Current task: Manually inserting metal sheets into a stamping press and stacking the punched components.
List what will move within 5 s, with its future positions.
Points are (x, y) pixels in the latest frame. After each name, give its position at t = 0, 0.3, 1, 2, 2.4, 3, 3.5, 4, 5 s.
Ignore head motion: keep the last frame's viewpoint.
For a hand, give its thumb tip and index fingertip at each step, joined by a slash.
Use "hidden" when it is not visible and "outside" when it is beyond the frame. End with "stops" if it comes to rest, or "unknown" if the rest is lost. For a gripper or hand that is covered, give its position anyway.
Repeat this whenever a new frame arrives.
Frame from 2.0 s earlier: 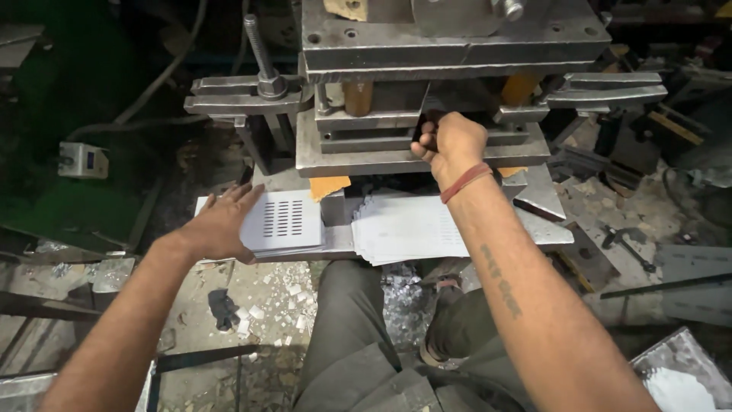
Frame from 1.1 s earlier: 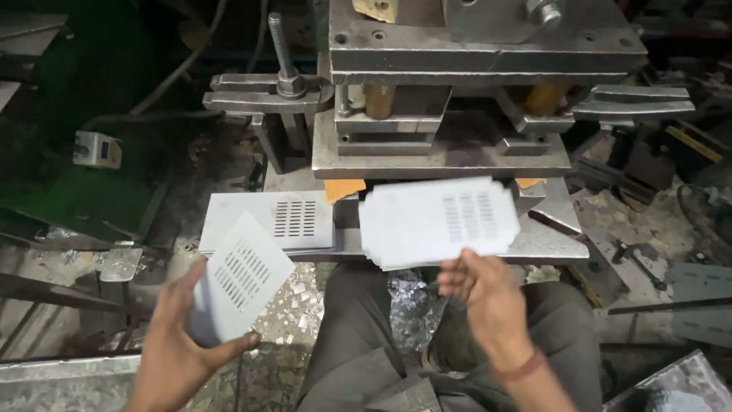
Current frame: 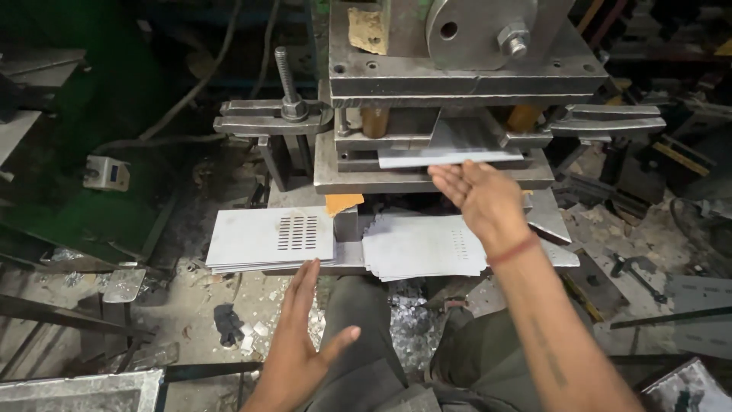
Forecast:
slotted metal sheet: (450, 151) (469, 127) (461, 126) (450, 149) (429, 248) stops
slotted metal sheet: (271, 236) (271, 236) (271, 236) (274, 236) (270, 236) (344, 272) (459, 171) (467, 128) (470, 127)
left hand: (358, 329)/(317, 262) (354, 336)/(319, 274) (342, 354)/(318, 292) (264, 278)/(264, 205) (245, 278)/(258, 207) (341, 333)/(308, 251) (355, 315)/(321, 245) (345, 338)/(327, 281) (297, 290)/(301, 262)
right hand: (471, 162)/(457, 162) (466, 151)/(456, 144) (463, 147)/(452, 140) (466, 149)/(457, 161) (457, 273)/(446, 276) (352, 343)/(349, 332) (479, 185)/(467, 190) (472, 147)/(464, 142) (463, 152)/(451, 143)

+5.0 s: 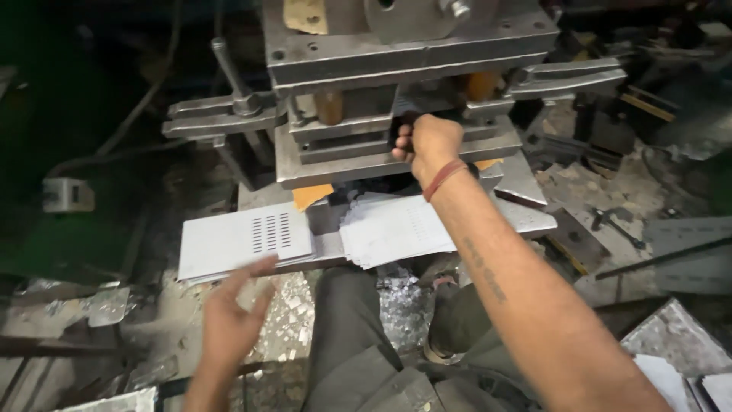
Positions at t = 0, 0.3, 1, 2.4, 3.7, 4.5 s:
slotted metal sheet: (421, 103) (414, 110) (413, 225) (399, 238) (399, 238) hidden
slotted metal sheet: (246, 240) (246, 240) (230, 276) (425, 104) (404, 179) (398, 236)
slotted metal sheet: hidden hidden (268, 236) (268, 236) (213, 288) (396, 192)
left hand: (271, 293)/(271, 264) (249, 290)/(242, 208) (242, 337)/(200, 258) (336, 331)/(313, 274) (230, 352)/(172, 280) (366, 284)/(309, 212)
right hand: (422, 130)/(408, 122) (422, 124)/(405, 128) (445, 249)/(432, 246) (426, 125)/(413, 117) (441, 202)/(427, 205) (434, 211)/(419, 219)

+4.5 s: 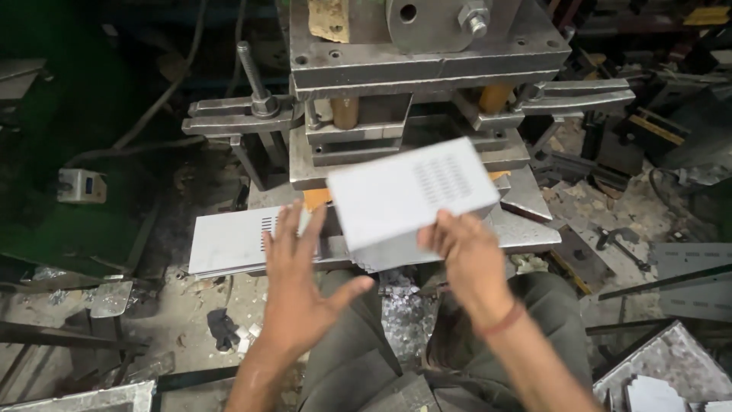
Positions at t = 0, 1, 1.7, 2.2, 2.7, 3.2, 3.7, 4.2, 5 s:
slotted metal sheet: (413, 192) (446, 107) (438, 107) (427, 113) (417, 228) (427, 229) stops
slotted metal sheet: (242, 240) (242, 240) (242, 240) (242, 240) (261, 236) (353, 266) (446, 133) (451, 102) (468, 101)
left hand: (374, 282)/(322, 208) (331, 331)/(307, 273) (321, 311)/(307, 255) (240, 275)/(237, 205) (241, 283)/(230, 212) (331, 339)/(304, 249) (367, 316)/(340, 254) (356, 340)/(341, 293) (258, 281)/(248, 200)
right hand: (445, 215)/(430, 222) (456, 127)/(446, 119) (438, 131)/(423, 125) (440, 126)/(423, 124) (446, 250)/(440, 260) (360, 317)/(353, 305) (458, 152)/(452, 156) (440, 130)/(427, 126) (434, 129)/(422, 123)

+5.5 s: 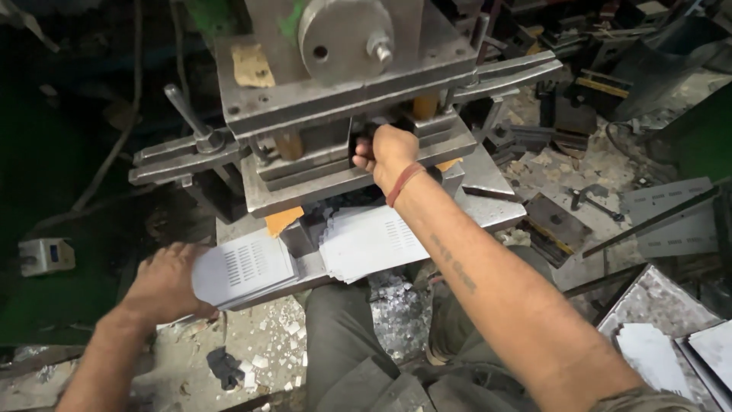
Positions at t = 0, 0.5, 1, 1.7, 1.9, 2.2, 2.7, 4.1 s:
slotted metal sheet: (375, 122) (387, 238) (383, 246) (383, 246) (383, 246) (383, 246) (383, 246) hidden
slotted metal sheet: (232, 272) (229, 297) (374, 215) (369, 118) (373, 116) (373, 118) (371, 121) (377, 242)
slotted metal sheet: hidden (231, 274) (231, 274) (231, 274) (231, 274) (242, 266) (226, 267) (376, 149)
left hand: (211, 318)/(200, 249) (238, 369)/(187, 292) (351, 295)/(285, 219) (310, 331)/(281, 275) (262, 309)/(228, 249) (217, 321)/(217, 241) (214, 328)/(195, 249) (335, 303)/(291, 245)
right hand: (383, 137)/(367, 132) (415, 261)/(408, 265) (402, 234)/(391, 221) (381, 134)/(366, 131) (380, 135)/(366, 135) (377, 136)/(365, 136) (379, 134)/(364, 131) (398, 160)/(387, 163)

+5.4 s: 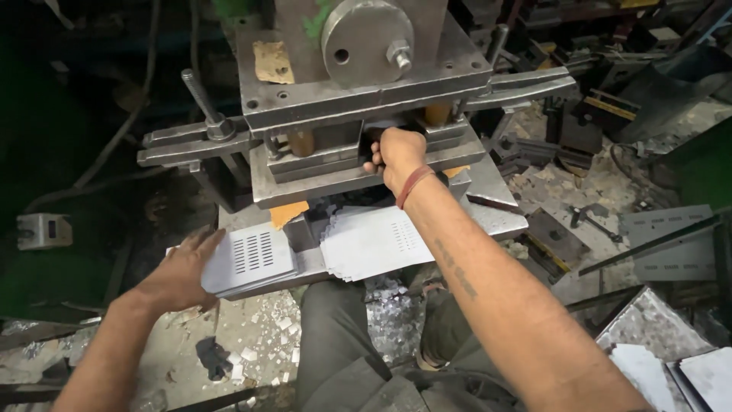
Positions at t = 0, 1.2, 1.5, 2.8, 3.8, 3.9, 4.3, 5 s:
slotted metal sheet: (387, 126) (380, 244) (380, 244) (380, 244) hidden hidden hidden hidden
slotted metal sheet: (234, 260) (373, 239) (382, 153) (383, 129) (366, 254) stops
slotted metal sheet: hidden (225, 270) (225, 270) (235, 260) (270, 282) (323, 273) (393, 180) (388, 120)
left hand: (213, 305)/(221, 230) (369, 304)/(316, 221) (341, 303)/(294, 239) (243, 296)/(215, 230) (276, 348)/(242, 278) (323, 340)/(292, 267) (343, 279)/(298, 219) (335, 329)/(308, 273)
right hand: (392, 134)/(374, 142) (393, 270)/(386, 279) (407, 158)/(396, 160) (398, 133)/(377, 143) (420, 259)/(417, 282) (402, 287)/(394, 283) (423, 193)/(406, 191) (398, 140)/(390, 133)

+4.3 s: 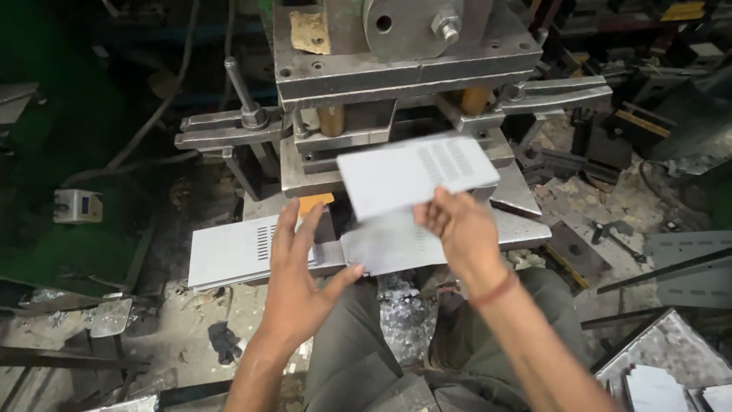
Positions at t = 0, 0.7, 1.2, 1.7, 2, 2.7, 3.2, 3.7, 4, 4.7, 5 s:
slotted metal sheet: (417, 175) (415, 116) (412, 119) (408, 119) (392, 206) (392, 239) stops
slotted metal sheet: (246, 251) (246, 251) (257, 247) (241, 250) (245, 250) (282, 270) (401, 162) (410, 118) stops
left hand: (361, 269)/(321, 207) (347, 318)/(325, 261) (257, 285)/(239, 216) (224, 286)/(221, 233) (236, 290)/(232, 226) (278, 331)/(236, 261) (326, 323)/(281, 257) (326, 343)/(291, 287) (325, 348)/(296, 295) (230, 293)/(231, 223) (233, 295)/(229, 223)
right hand: (445, 191)/(428, 187) (422, 137)/(415, 130) (417, 137)/(406, 137) (415, 130)/(402, 136) (420, 218)/(416, 244) (309, 332)/(302, 319) (430, 181)/(417, 184) (415, 135)/(403, 130) (417, 135)/(401, 131) (417, 127)/(396, 135) (416, 128)/(401, 131)

